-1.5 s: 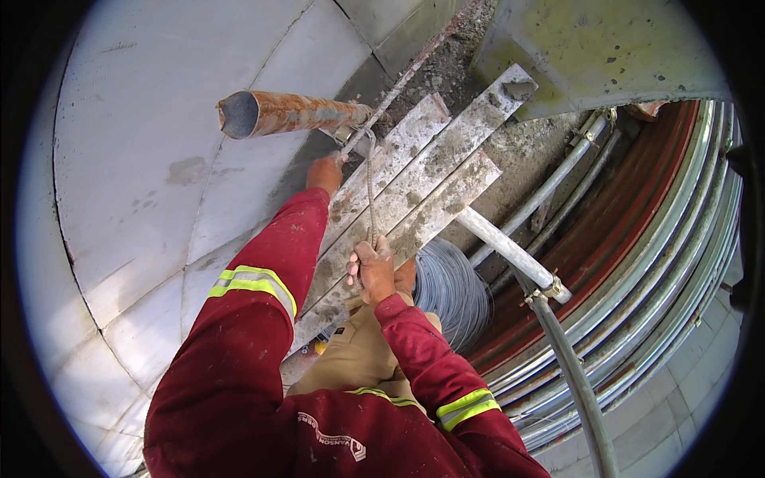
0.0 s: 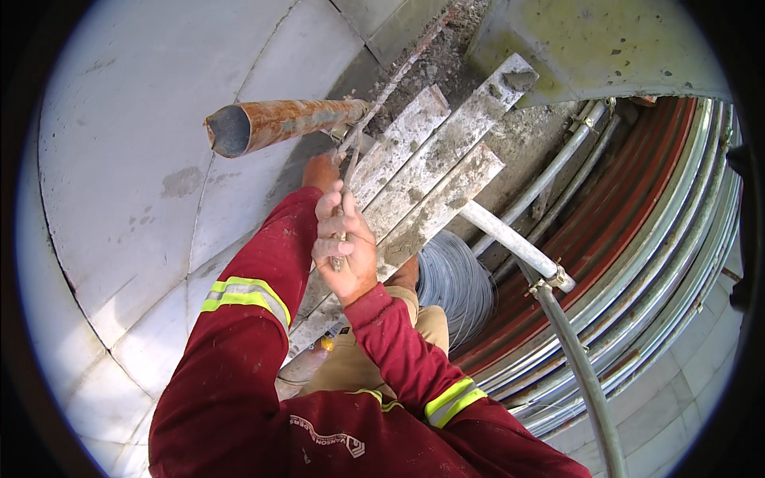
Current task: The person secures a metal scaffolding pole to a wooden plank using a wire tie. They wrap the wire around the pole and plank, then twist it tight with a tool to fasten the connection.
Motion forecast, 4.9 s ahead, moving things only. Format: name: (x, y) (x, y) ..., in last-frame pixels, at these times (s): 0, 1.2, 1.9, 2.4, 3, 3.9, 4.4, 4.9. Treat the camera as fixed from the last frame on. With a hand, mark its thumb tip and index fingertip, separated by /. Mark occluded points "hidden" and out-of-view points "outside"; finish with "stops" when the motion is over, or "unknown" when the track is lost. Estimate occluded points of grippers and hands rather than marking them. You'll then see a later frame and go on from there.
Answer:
bent rebar hook tool: (347, 191) (365, 208) (373, 196) (372, 192) (375, 151) (384, 163) (391, 69) (366, 31)
left hand: (338, 157)/(334, 158) (365, 144)/(344, 144) (360, 145)/(343, 143) (362, 159)/(355, 141) (392, 152)/(387, 148) (404, 166)/(395, 149) (405, 78)/(386, 80) (380, 43)/(366, 66)
right hand: (359, 197)/(344, 189) (365, 233)/(357, 243) (363, 243)/(371, 243) (366, 223)/(364, 219) (488, 321)/(483, 316) outside outside unknown

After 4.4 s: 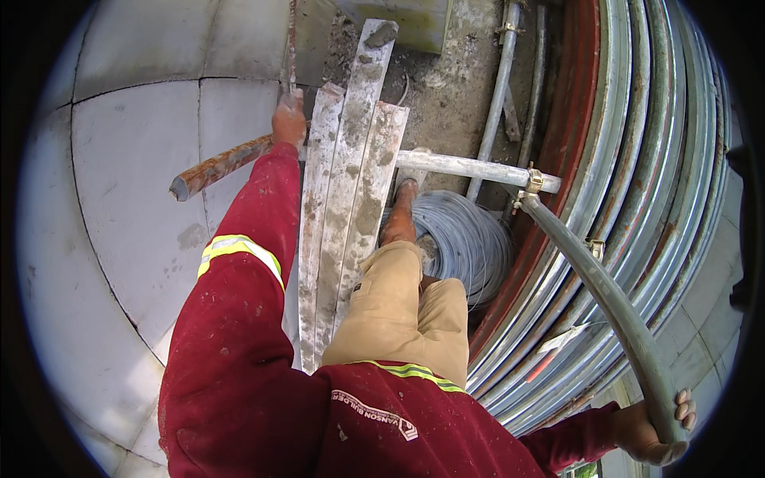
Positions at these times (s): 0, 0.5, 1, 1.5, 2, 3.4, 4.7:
bent rebar hook tool: (287, 93) (252, 82) (557, 283) (585, 467) (587, 453) (409, 384) outside
left hand: (297, 94)/(291, 102) (263, 83)/(269, 102) (510, 319)/(510, 304) (200, 185)/(166, 170) (221, 159)/(202, 152) (689, 408)/(712, 374) (692, 399)/(701, 379)

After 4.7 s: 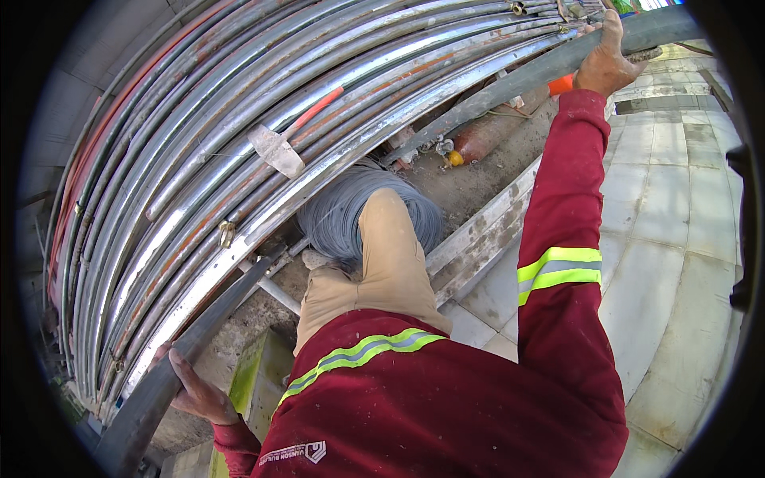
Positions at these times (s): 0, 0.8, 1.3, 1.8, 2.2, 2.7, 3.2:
bent rebar hook tool: (639, 56) hidden hidden hidden hidden hidden (578, 100)
orange-handled hammer: (290, 134) (290, 134) (290, 134) (290, 134) (290, 134) (288, 136) (304, 166)
left hand: (171, 356)/(164, 347) (171, 342)/(161, 340) (173, 342)/(160, 337) (176, 350)/(161, 342) (277, 322)/(274, 321) (267, 163)/(277, 162) (244, 193)/(248, 188)
right hand: (610, 15)/(636, 32) (607, 11)/(643, 32) (603, 7)/(637, 25) (596, 12)/(614, 18) (604, 15)/(616, 21) (608, 11)/(629, 25) (573, 96)/(567, 91)

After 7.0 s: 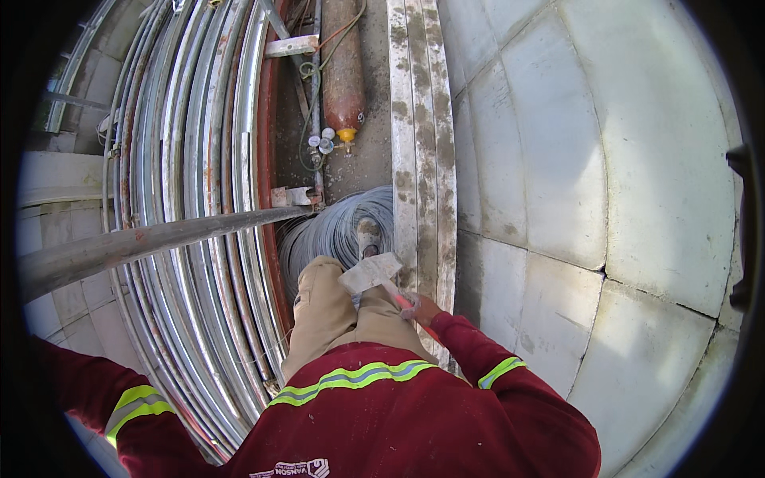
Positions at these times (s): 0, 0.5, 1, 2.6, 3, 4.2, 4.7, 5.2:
bent rebar hook tool: hidden hidden (603, 372) hidden hidden (542, 188) (540, 241) (552, 107)
orange-handled hammer: (388, 287) (362, 306) (539, 281) (451, 105) (463, 116) (534, 192) (532, 244) (549, 115)
right hand: (398, 315)/(398, 296) (375, 343)/(382, 324) (524, 400)/(545, 362) (432, 124)/(435, 131) (453, 117)/(449, 127) (524, 192)/(526, 199) (525, 256)/(528, 261) (544, 120)/(549, 132)

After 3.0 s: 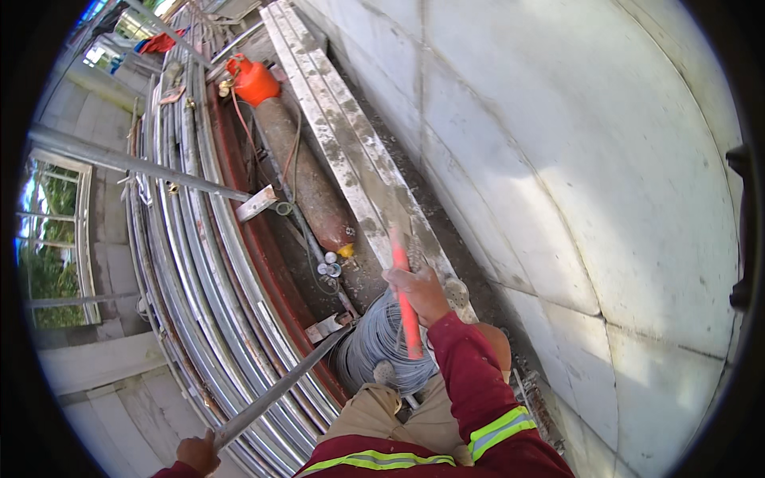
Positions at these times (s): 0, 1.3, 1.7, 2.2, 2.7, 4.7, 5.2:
bent rebar hook tool: hidden (523, 264) (546, 305) (498, 167) (458, 75) outside outside
orange-handled hammer: (400, 263) (516, 274) (539, 313) (497, 181) (454, 88) outside outside
left hand: (217, 458)/(208, 439) (244, 440)/(243, 436) (242, 446)/(239, 445) unknown
right hand: (389, 273)/(392, 281) (504, 282)/(510, 285) (533, 330)/(540, 330) (493, 195)/(506, 201) (456, 101)/(468, 107) outside outside

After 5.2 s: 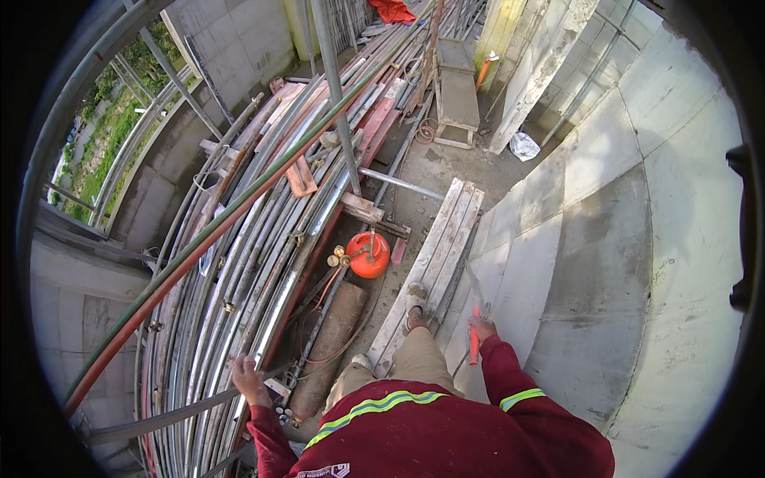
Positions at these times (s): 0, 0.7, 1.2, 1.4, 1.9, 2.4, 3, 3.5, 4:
bent rebar hook tool: (485, 315) (495, 257) (512, 214) (515, 199) (514, 169) (506, 149) (491, 120) hidden hidden
orange-handled hammer: (476, 313) (489, 238) (501, 200) (507, 185) (506, 164) (499, 146) (482, 116) (449, 109) (452, 110)
left hand: (259, 362)/(246, 355) outside unknown
right hand: (468, 318)/(468, 323) (485, 248)/(486, 254) (499, 208)/(501, 213) (506, 193)/(507, 199) (505, 172)/(506, 177) (497, 150)/(498, 155) (482, 121)/(485, 125) (449, 113)/(453, 118) (452, 114)/(456, 117)

